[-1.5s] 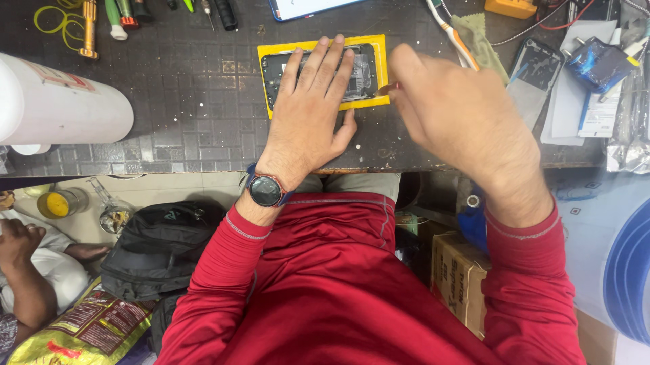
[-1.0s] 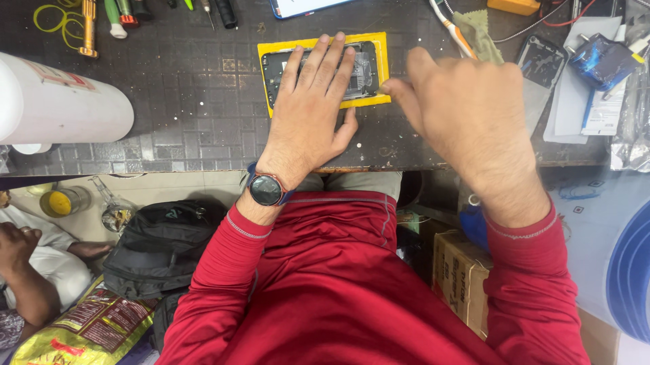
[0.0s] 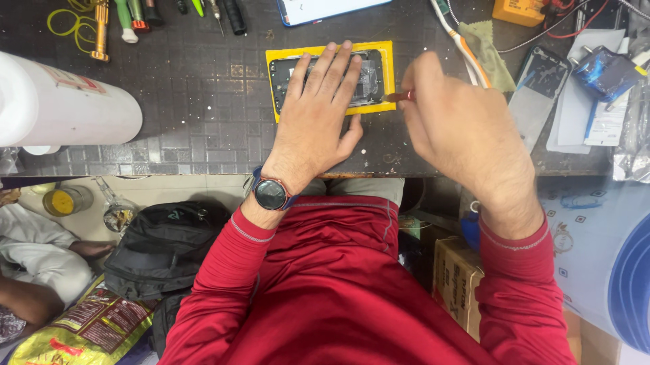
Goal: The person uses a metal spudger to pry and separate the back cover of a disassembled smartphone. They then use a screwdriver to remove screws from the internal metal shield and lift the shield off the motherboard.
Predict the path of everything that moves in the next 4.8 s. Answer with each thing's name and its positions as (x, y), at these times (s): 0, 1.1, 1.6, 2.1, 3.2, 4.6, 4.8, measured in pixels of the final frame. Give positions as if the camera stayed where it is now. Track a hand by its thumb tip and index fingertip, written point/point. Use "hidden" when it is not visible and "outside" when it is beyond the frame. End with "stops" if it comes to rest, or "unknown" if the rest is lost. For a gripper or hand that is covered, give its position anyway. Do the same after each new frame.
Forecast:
pink precision screwdriver: (405, 96) (404, 4) hidden hidden (429, 30) (398, 46) (391, 37)
right hand: (395, 100)/(419, 82) outside outside outside (405, 38)/(456, 4) (385, 54)/(403, 30) (393, 42)/(399, 29)

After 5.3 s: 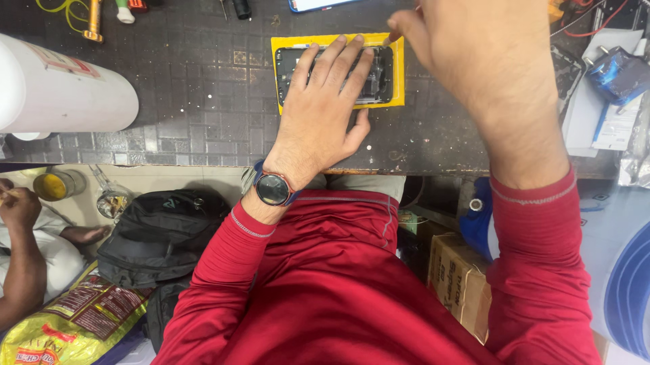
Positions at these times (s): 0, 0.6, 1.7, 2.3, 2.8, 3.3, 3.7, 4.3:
black disassembled smartphone: (334, 75) (334, 75) (334, 75) (334, 75) (332, 78) (331, 79) (330, 80) (329, 95)
flat yellow packet: (338, 72) (338, 72) (338, 72) (338, 72) (338, 72) (337, 70) (336, 71) (336, 88)
left hand: (364, 114)/(367, 49) (364, 114)/(366, 49) (364, 114)/(366, 49) (363, 112)/(365, 49) (364, 114)/(366, 52) (363, 112)/(362, 48) (362, 114)/(361, 49) (371, 126)/(362, 57)
right hand: (407, 28)/(429, 12) (407, 24)/(434, 6) (406, 31)/(426, 8) (402, 26)/(425, 5) (397, 29)/(428, 5) (398, 35)/(425, 7) (391, 39)/(422, 11) outside

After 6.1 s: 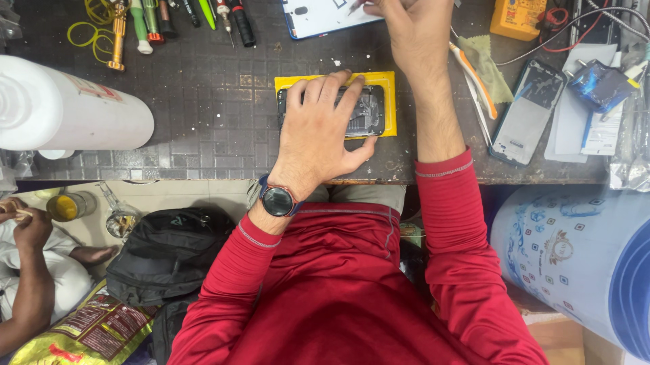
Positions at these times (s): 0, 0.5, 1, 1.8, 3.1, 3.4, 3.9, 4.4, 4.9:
pink precision screwdriver: (364, 2) hidden hidden (433, 80) (434, 83) (411, 98) (405, 95) stops
left hand: (372, 140)/(359, 78) (373, 138)/(359, 77) (372, 140)/(359, 78) (372, 138)/(376, 88) stops

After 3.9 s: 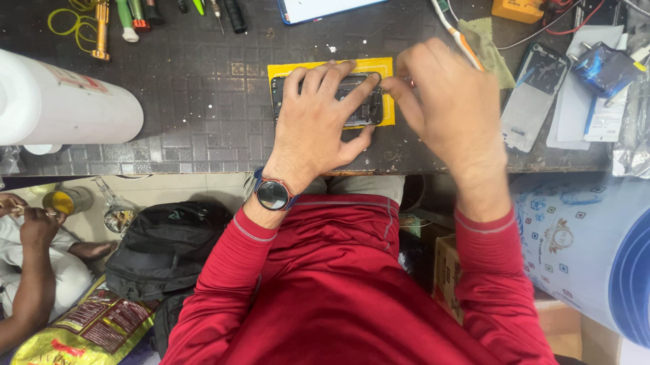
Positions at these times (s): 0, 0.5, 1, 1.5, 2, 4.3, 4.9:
pink precision screwdriver: (403, 82) (401, 85) (403, 82) (404, 81) (404, 83) (393, 2) (435, 45)
right hand: (394, 83)/(408, 68) (395, 88)/(420, 69) (401, 82)/(426, 67) (396, 82)/(431, 69) (397, 88)/(425, 68) outside (405, 59)/(474, 16)

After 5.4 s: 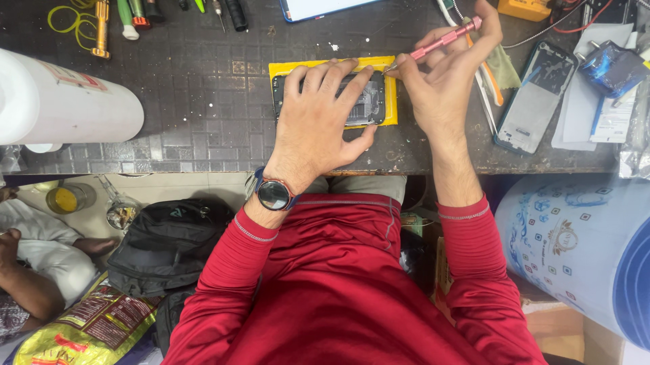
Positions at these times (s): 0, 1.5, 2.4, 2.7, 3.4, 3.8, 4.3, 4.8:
pink precision screwdriver: (439, 44) (437, 44) (407, 55) (400, 48) (402, 62) (404, 60) (410, 53) (406, 54)
right hand: (406, 60)/(477, 14) (403, 60)/(474, 16) (406, 60)/(415, 35) (387, 52)/(390, 20) (389, 74)/(401, 54) (404, 55)/(434, 44) (394, 52)/(436, 36) (394, 59)/(425, 42)

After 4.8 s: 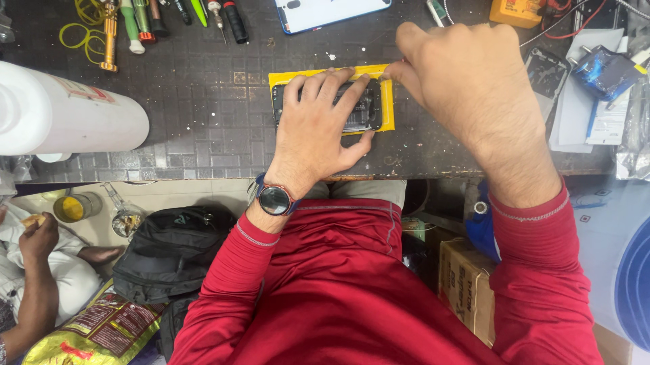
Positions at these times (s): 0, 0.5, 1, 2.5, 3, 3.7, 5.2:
black disassembled smartphone: (326, 107) (326, 107) (326, 107) (330, 114) (330, 118) (330, 125) (340, 108)
pink precision screwdriver: (402, 63) (402, 66) (431, 27) (425, 44) stops
left hand: (369, 135)/(363, 79) (367, 133)/(362, 77) (366, 132)/(361, 76) (374, 138)/(352, 83) (382, 142)/(349, 82) (386, 146)/(336, 78) (378, 134)/(347, 77)
right hand: (390, 67)/(420, 51) (382, 67)/(416, 58) (428, 29)/(445, 34) (376, 121)/(384, 85) (387, 110)/(382, 85) (382, 131)/(384, 98) outside

